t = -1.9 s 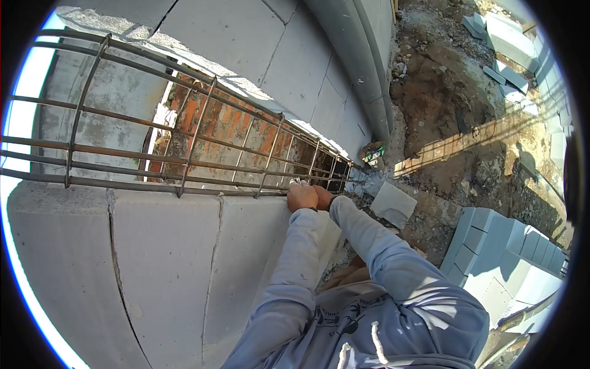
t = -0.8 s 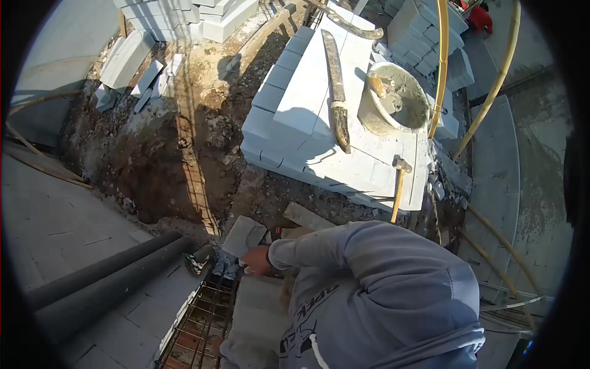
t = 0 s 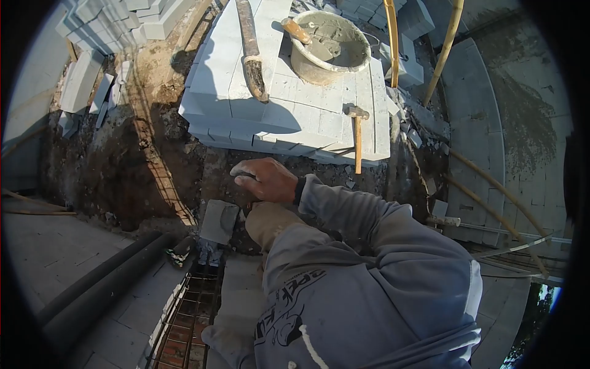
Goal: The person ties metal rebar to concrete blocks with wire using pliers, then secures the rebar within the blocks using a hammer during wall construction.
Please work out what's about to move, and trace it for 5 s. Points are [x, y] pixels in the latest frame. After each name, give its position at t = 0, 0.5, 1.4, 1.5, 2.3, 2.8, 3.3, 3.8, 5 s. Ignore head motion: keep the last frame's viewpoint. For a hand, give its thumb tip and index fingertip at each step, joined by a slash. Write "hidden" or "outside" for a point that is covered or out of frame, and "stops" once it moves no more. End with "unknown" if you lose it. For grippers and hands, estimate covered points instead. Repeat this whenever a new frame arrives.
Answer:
long-bladed machete: [251, 50] [250, 46] [144, 156] [163, 223] [170, 277] [166, 276] [153, 272] [135, 285] [127, 345]
small metal nail: hidden hidden hidden hidden hidden hidden outside outside [159, 363]
left hand: [203, 318]/[204, 321] [207, 324]/[208, 327] [211, 316]/[212, 321] [204, 325]/[208, 334] [193, 337]/[198, 336] [188, 328]/[193, 324] outside outside/[151, 368] [150, 367]/[150, 363]
right hand: [241, 183]/[237, 176] [240, 54]/[268, 43] [171, 194]/[171, 189] [186, 230]/[186, 225] [166, 255]/[166, 252] [161, 250]/[162, 245] [152, 242]/[152, 237] [140, 252]/[140, 248] [132, 308]/[122, 298]

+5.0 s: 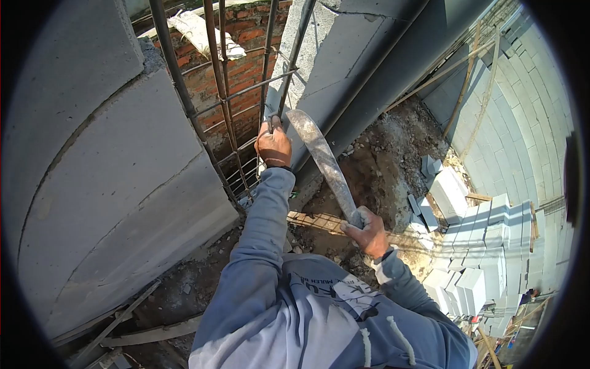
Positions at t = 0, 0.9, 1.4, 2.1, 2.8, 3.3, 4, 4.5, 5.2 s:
long-bladed machete: [330, 168] [414, 253] [397, 363] outside outside outside outside outside hidden
small metal nail: [267, 131] [271, 126] [273, 123] [298, 158] [299, 199] [324, 194] [317, 220] [313, 233] [295, 196]
left hand: [276, 119]/[277, 120] [276, 112]/[271, 111] [284, 123]/[280, 118] [308, 159]/[310, 154] [308, 201]/[308, 201] [326, 200]/[324, 206] [310, 244]/[305, 242] [315, 238]/[314, 237] [287, 196]/[291, 202]
right hand: [343, 227]/[353, 222] [382, 285]/[384, 284] [379, 366]/outside [377, 290]/[382, 287] [318, 202]/[319, 195] [331, 231]/[340, 222] outside outside outside

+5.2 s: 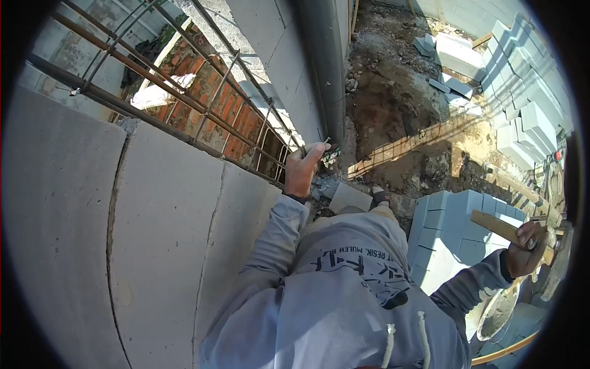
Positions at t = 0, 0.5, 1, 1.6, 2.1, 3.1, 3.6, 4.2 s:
wooden-handled hammer: [529, 240] [340, 103] [313, 93] [241, 99] [246, 108] [246, 109] [246, 108] [252, 113]
small metal nail: [325, 142] [316, 152] [293, 149] hidden hidden hidden hidden hidden
left hand: [318, 147]/[326, 150] [313, 155]/[315, 159] [295, 150]/[302, 151] [264, 156]/[263, 153] [244, 155]/[248, 148] [245, 154]/[250, 148] [240, 158]/[262, 162] [258, 168]/[264, 160]
right hand: [543, 238]/[532, 237] [329, 144]/[317, 131] [312, 138]/[305, 132] [247, 133]/[247, 129] [252, 141]/[249, 142] [249, 139]/[255, 143] [246, 138]/[249, 139] [251, 138]/[249, 139]

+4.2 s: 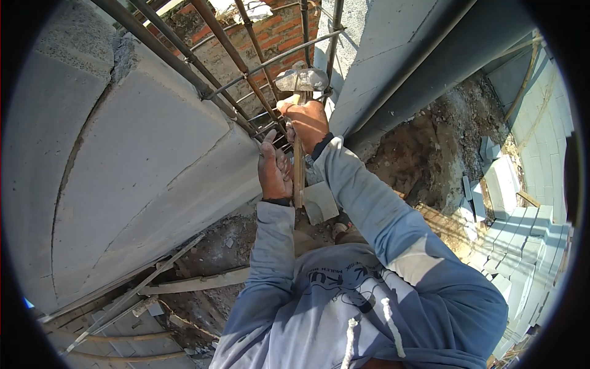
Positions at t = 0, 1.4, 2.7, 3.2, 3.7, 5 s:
wooden-handled hammer: [301, 104] [308, 109] [296, 97] [294, 97] [320, 122] [250, 112]
left hand: [264, 146]/[277, 139] [286, 244]/[285, 241] [257, 120]/[266, 111] [259, 122]/[268, 113] [259, 121]/[261, 115] [260, 125]/[263, 110]
right hand: [281, 112]/[280, 110] [293, 114]/[297, 123] [279, 112]/[272, 106] [276, 105]/[275, 110] [300, 133]/[303, 117] [252, 129]/[231, 95]

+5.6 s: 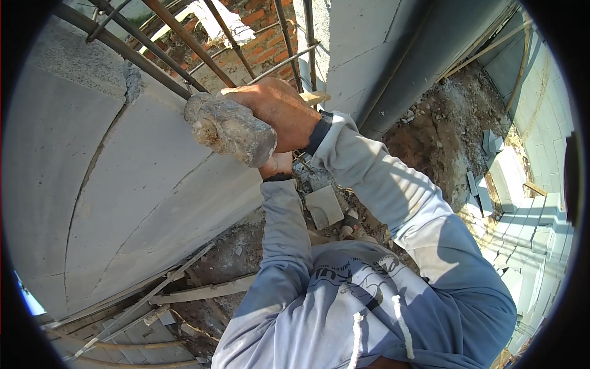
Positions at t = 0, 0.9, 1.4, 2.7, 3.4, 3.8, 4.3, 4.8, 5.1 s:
wooden-handled hammer: [238, 125] [238, 129] [239, 128] [309, 130] [296, 126] stops
left hand: [255, 134]/[259, 122] [255, 131]/[261, 119] [254, 133]/[259, 121] [253, 133]/[255, 127] [254, 133]/[262, 135] [254, 133]/[258, 132] [254, 133]/[257, 131] [254, 134]/[258, 133] [254, 132]/[264, 139]
right hand: [237, 141]/[228, 117] [234, 144]/[228, 122] [238, 145]/[227, 121] [286, 119]/[293, 136] [275, 109]/[284, 126] [276, 109]/[285, 125] [273, 110]/[289, 128] [272, 113]/[285, 125] [274, 112]/[284, 126]

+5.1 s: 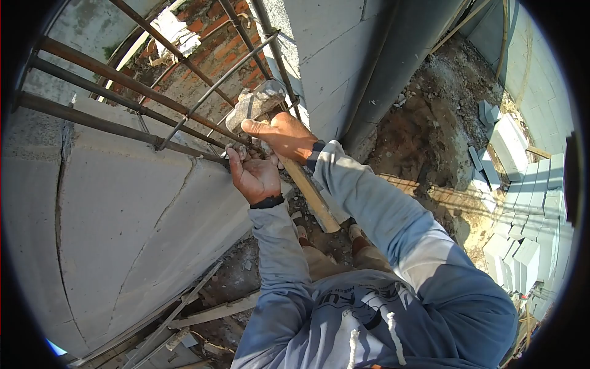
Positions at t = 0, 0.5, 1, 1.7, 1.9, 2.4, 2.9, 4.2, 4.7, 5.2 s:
wooden-handled hammer: [272, 132] [272, 123] [271, 111] [252, 109] [256, 102] [251, 110] [290, 118] [402, 223] [386, 215] [407, 217]
left hand: [228, 151]/[240, 157] [228, 152]/[231, 147] [228, 150]/[232, 146] [226, 147]/[234, 151] [226, 148]/[234, 151] [224, 150]/[230, 146] [228, 154]/[232, 147] [292, 272]/[288, 268] [291, 255]/[287, 250] [309, 236]/[306, 233]
right hand: [242, 126]/[261, 138] [241, 118]/[274, 135] [265, 130]/[264, 116] [258, 128]/[261, 118] [261, 121]/[269, 119] [261, 132]/[270, 122] [291, 143]/[290, 129] [402, 239]/[407, 235] [387, 229]/[393, 226] [406, 234]/[414, 230]

